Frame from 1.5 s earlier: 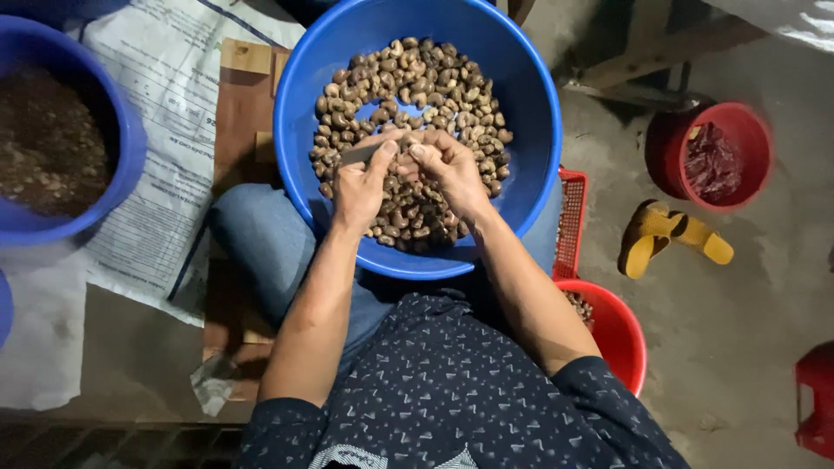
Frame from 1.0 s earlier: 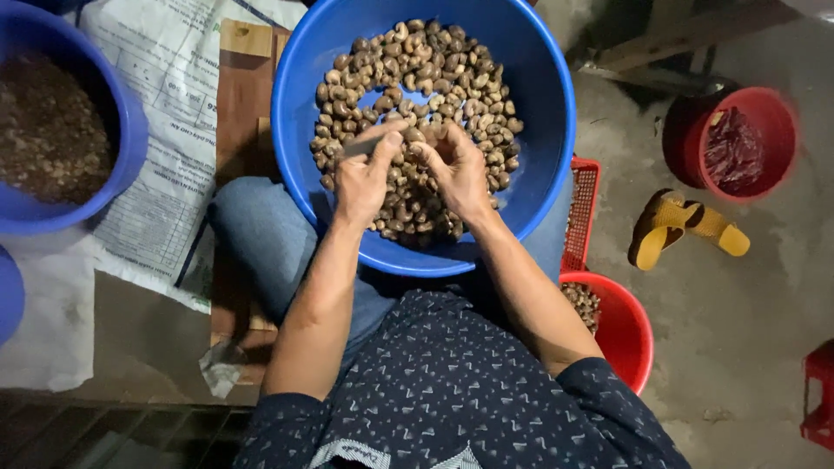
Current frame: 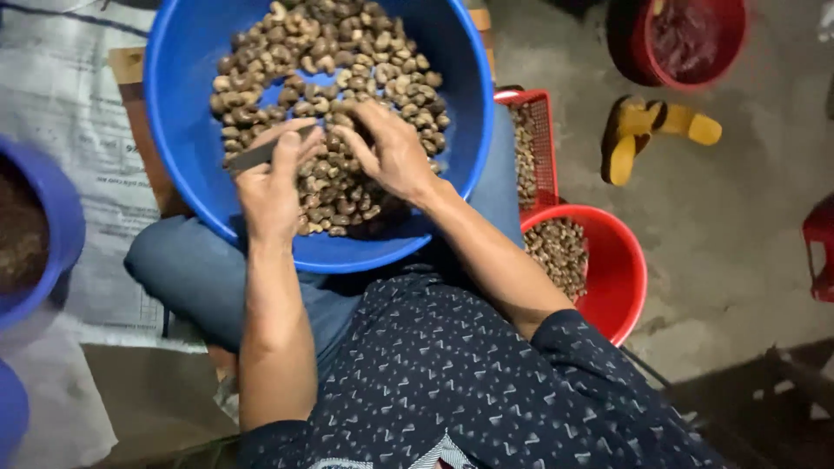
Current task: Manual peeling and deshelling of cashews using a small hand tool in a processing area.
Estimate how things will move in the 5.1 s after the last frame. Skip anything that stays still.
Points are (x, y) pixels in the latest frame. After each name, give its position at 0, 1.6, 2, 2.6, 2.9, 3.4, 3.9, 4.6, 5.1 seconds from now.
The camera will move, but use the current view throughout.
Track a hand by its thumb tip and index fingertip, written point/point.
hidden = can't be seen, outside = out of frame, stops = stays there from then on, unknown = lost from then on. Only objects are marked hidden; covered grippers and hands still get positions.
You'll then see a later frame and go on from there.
small flat metal peeling knife: (267, 151) (494, 227) (457, 194) (156, 171) (171, 162) (237, 155) stops
left hand: (292, 136)/(300, 121) (531, 238)/(538, 228) (489, 189)/(493, 183) (181, 149)/(170, 125) (198, 143)/(193, 122) (256, 136)/(259, 122) (271, 141)/(274, 125) (267, 139)/(270, 122) (267, 139)/(276, 125)

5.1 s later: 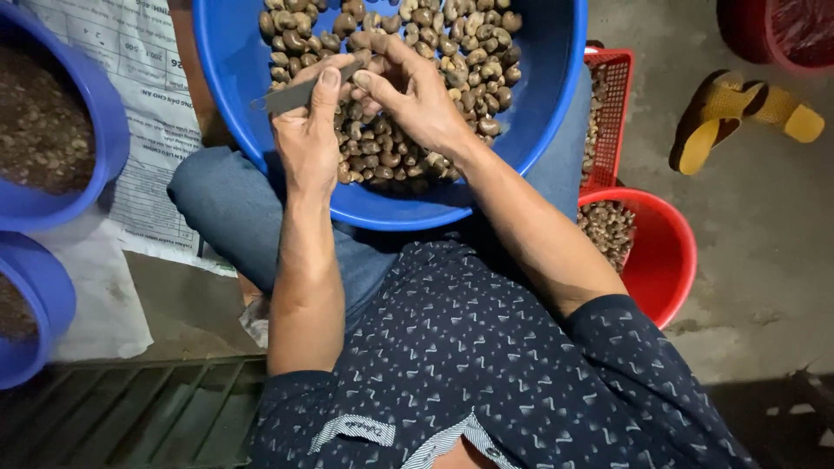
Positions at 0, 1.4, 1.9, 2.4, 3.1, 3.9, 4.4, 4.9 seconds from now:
small flat metal peeling knife: (305, 91) (292, 96) (268, 94) (243, 104) (271, 95) (310, 95) stops
left hand: (333, 76)/(344, 61) (316, 76)/(317, 58) (283, 76)/(287, 57) (269, 78)/(266, 56) (295, 70)/(303, 54) (338, 84)/(349, 75) stops
right hand: (363, 78)/(357, 37) (508, 43)/(509, 17) (630, 103)/(656, 83) (369, 122)/(351, 111) (363, 111)/(369, 84) (371, 101)/(376, 74) stops

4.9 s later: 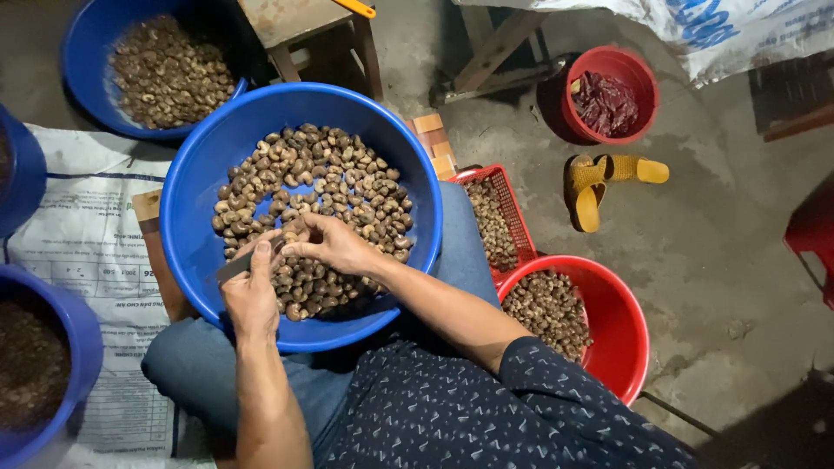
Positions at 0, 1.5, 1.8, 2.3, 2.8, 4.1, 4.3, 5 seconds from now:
small flat metal peeling knife: (244, 263) (232, 268) (216, 271) (194, 281) (188, 287) (237, 270) stops
left hand: (262, 246)/(269, 237) (244, 247)/(252, 236) (227, 252)/(235, 241) (205, 262)/(210, 245) (202, 265)/(204, 250) (255, 250)/(259, 236) (247, 248)/(257, 234) (257, 250)/(259, 236)
right hand: (288, 252)/(291, 232) (332, 199)/(327, 199) (463, 156)/(461, 159) (430, 170)/(425, 161) (280, 315)/(270, 308) (284, 240)/(274, 231) (284, 244)/(276, 231) (287, 247)/(274, 226)

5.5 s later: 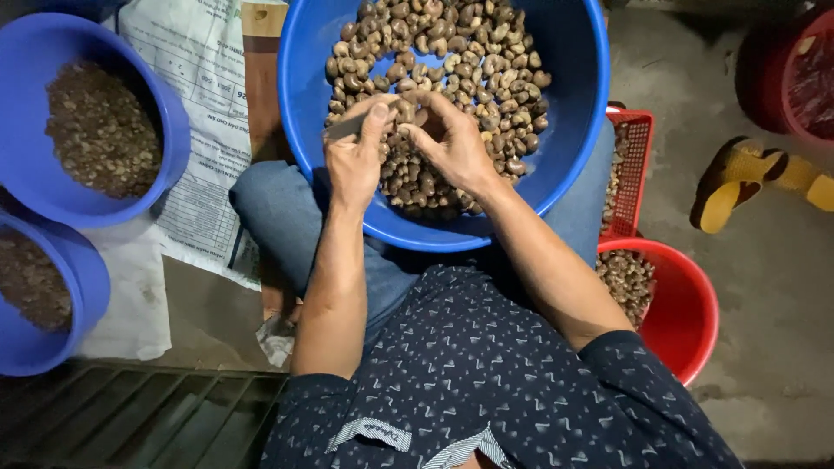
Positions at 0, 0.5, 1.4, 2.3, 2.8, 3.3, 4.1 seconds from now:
small flat metal peeling knife: (353, 125) (357, 128) (345, 119) (352, 119) (387, 131) (369, 122) (370, 121)
cashew nut: (405, 113) (410, 108) (666, 98) hidden hidden hidden hidden
left hand: (385, 115)/(391, 99) (385, 112)/(397, 102) (370, 105)/(376, 97) (372, 107)/(378, 96) (415, 130)/(422, 112) (402, 118)/(410, 103) (401, 116)/(407, 99)
right hand: (409, 129)/(410, 90) (413, 122)/(408, 100) (653, 107)/(669, 81) (428, 182)/(415, 165) (427, 140)/(427, 105) (424, 135)/(425, 100) (494, 115)/(509, 83)

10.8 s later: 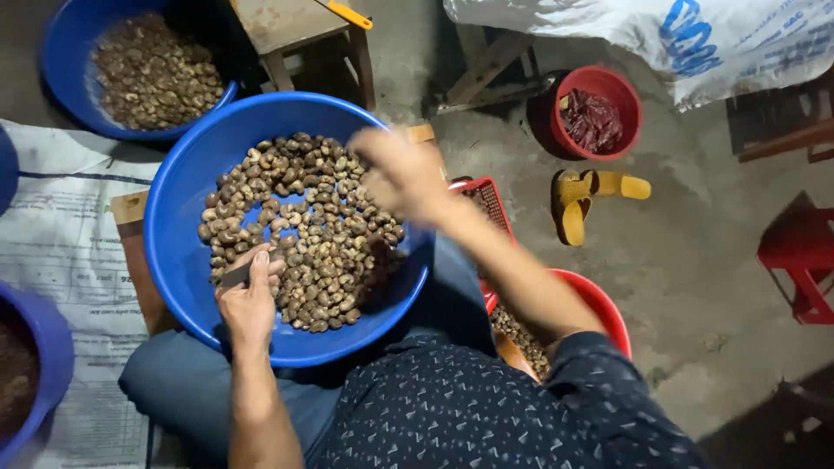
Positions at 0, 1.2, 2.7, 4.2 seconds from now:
right hand: (367, 176)/(360, 149) (302, 272)/(305, 257) (286, 247)/(286, 243) (289, 247)/(285, 246)

